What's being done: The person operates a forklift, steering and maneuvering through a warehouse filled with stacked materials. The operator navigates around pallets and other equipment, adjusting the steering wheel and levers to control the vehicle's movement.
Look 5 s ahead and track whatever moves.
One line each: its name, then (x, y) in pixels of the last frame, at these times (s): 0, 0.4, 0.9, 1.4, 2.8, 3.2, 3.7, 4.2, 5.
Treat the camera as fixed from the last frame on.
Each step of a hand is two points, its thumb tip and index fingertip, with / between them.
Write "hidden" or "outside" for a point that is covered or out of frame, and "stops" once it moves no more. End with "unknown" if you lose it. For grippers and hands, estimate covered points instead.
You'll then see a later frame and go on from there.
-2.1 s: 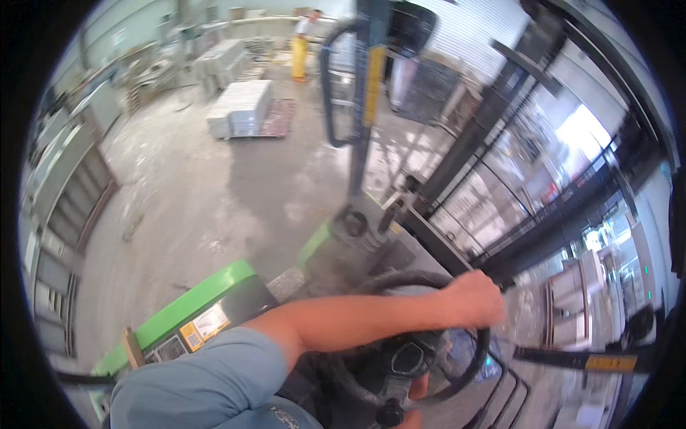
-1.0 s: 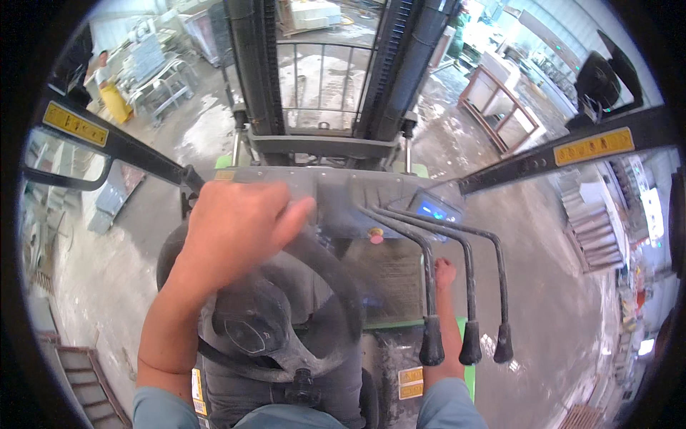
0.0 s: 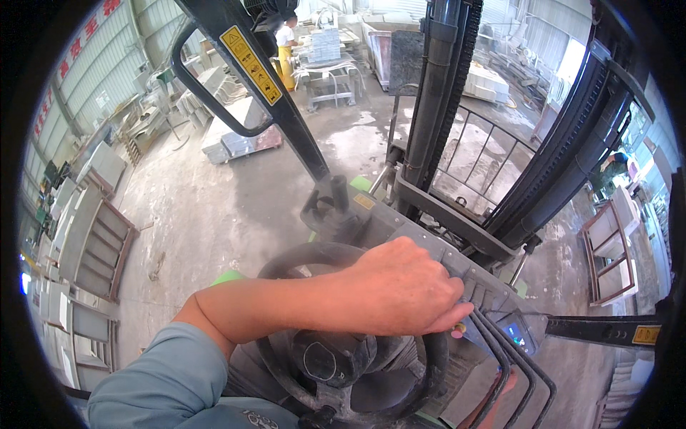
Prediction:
left hand: (457, 310)/(423, 297) (453, 308)/(417, 294) (441, 294)/(410, 289) (442, 295)/(408, 290) (466, 315)/(426, 304) (470, 314)/(430, 301) (463, 306)/(427, 293) (463, 292)/(431, 279) (343, 217)/(342, 223)
right hand: (509, 359)/(510, 358) (508, 365)/(505, 365) (515, 359)/(509, 360) (509, 364)/(506, 364) (506, 349)/(503, 349) (502, 355)/(500, 354) (418, 388)/(415, 390) (400, 402)/(399, 401) outside/(481, 428)

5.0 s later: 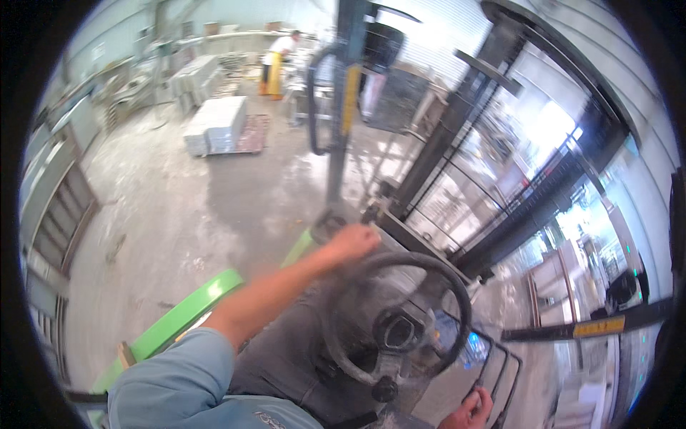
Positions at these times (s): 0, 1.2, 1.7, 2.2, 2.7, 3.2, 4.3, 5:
black steering wheel: (396, 320) (396, 320) (396, 320) (396, 320) (403, 319) (402, 318) (396, 313) (383, 401)
green and black forklift: (399, 255) (399, 255) (399, 255) (399, 255) (399, 255) (399, 255) (388, 251) (377, 293)
left hand: (380, 237)/(372, 241) (379, 263)/(364, 270) (378, 263)/(363, 271) (374, 266)/(359, 274) (369, 272)/(354, 281) (356, 279)/(351, 276) (366, 270)/(353, 278) (357, 333)/(341, 339)
right hand: (471, 395)/(481, 388) (458, 398)/(466, 391) (460, 396)/(468, 390) (430, 354)/(451, 342) (379, 370)/(385, 364) (357, 368)/(364, 371) (330, 280)/(334, 284) (311, 386)/(315, 388)

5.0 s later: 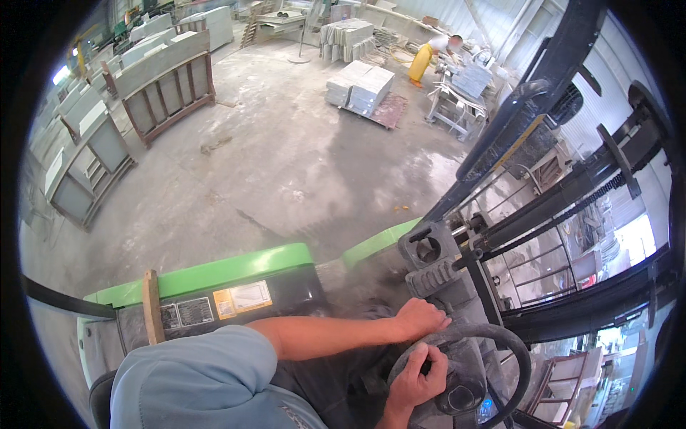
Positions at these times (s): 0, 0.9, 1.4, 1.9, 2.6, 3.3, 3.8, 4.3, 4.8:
black steering wheel: (459, 380) (423, 428) outside outside outside hidden hidden hidden hidden
green and black forklift: (459, 302) (441, 332) (411, 355) (365, 391) outside outside outside outside outside
left hand: (449, 323)/(430, 323) (414, 369)/(397, 366) (382, 395)/(368, 390) outside/(310, 425) outside outside outside outside unknown
right hand: (423, 346)/(423, 349) (360, 421)/(362, 421) outside outside outside unknown

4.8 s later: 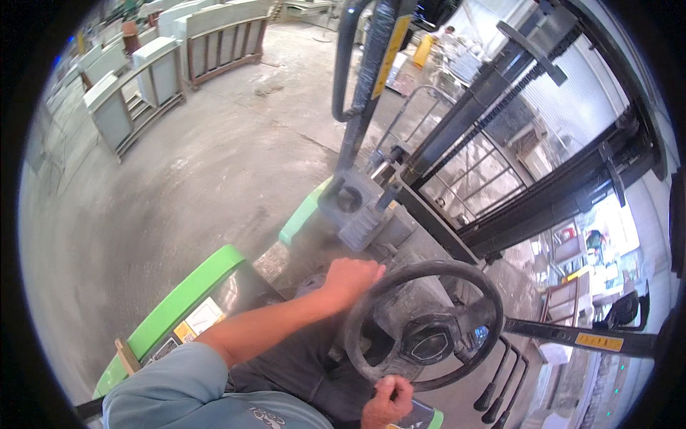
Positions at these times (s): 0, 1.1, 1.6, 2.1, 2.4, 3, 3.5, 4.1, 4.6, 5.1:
black steering wheel: (424, 327) (410, 391) outside outside outside hidden hidden hidden hidden hidden
green and black forklift: (416, 245) (397, 320) (310, 385) outside outside outside outside hidden hidden hidden
left hand: (381, 269)/(365, 275) (405, 336)/(391, 341) (339, 392)/(328, 390) outside outside outside outside outside outside outside
right hand: (385, 379)/(385, 382) (384, 418)/(388, 412) outside outside outside unknown

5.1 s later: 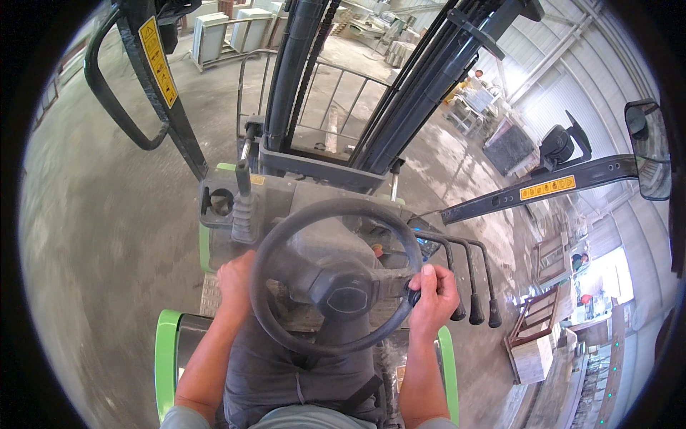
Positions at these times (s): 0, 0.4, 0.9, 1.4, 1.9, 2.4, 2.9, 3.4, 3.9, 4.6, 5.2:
black steering wheel: (336, 277) (354, 283) (365, 285) (374, 282) (376, 282) (392, 281) (381, 277) (412, 280) (411, 279) (469, 266) (475, 263)
green and black forklift: (317, 202) (335, 206) (332, 209) (353, 208) (364, 208) (382, 210) (375, 206) (398, 214) (396, 216) (460, 223) (468, 226)
left hand: (257, 270)/(253, 260) (271, 263)/(263, 265) (279, 272)/(271, 275) (286, 252)/(278, 265) (273, 263)/(283, 272) (324, 313)/(329, 322) (337, 312)/(338, 319) (344, 311)/(344, 321) (359, 308)/(361, 318) (386, 298)/(385, 306) (394, 296)/(395, 304)
right hand: (426, 267)/(421, 270) (416, 204)/(411, 206) (296, 349)/(301, 347) (451, 245)/(448, 247) (336, 359)/(343, 357) (429, 207)/(424, 207) (405, 329)/(409, 329) (334, 271)/(340, 269) (471, 251)/(467, 253) (426, 272)/(430, 269) (444, 286)/(448, 283)

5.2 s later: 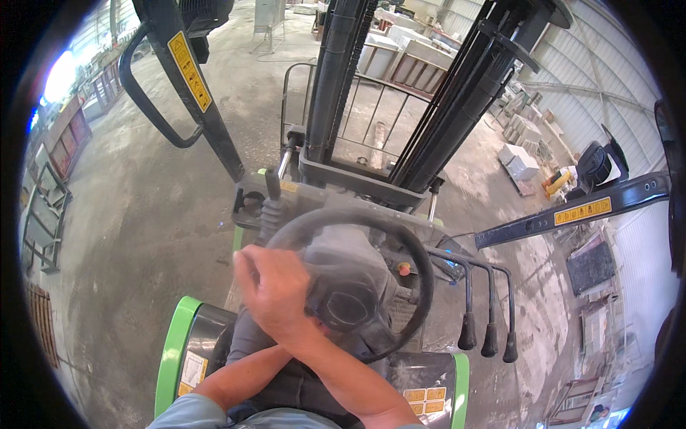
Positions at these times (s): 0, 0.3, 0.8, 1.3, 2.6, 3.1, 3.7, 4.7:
black steering wheel: (345, 287) (366, 300) (400, 328) (426, 346) (496, 282) (486, 278) (514, 274) (509, 262)
green and black forklift: (347, 212) (367, 230) (398, 265) (426, 297) (503, 250) (478, 255) (508, 260) (499, 260)
left hand: (321, 330)/(319, 340) (330, 332)/(328, 341) (348, 337)/(347, 345) (365, 342)/(363, 349) (426, 304)/(428, 310) (449, 296)/(450, 301) (448, 293)/(448, 297) (466, 276)/(462, 276)
right hand: (239, 256)/(245, 256) (262, 277)/(269, 277) (307, 320)/(315, 321) (343, 360)/(350, 359) (490, 265)/(493, 262) (509, 262)/(508, 259) (501, 299)/(504, 296) (510, 287)/(511, 284)

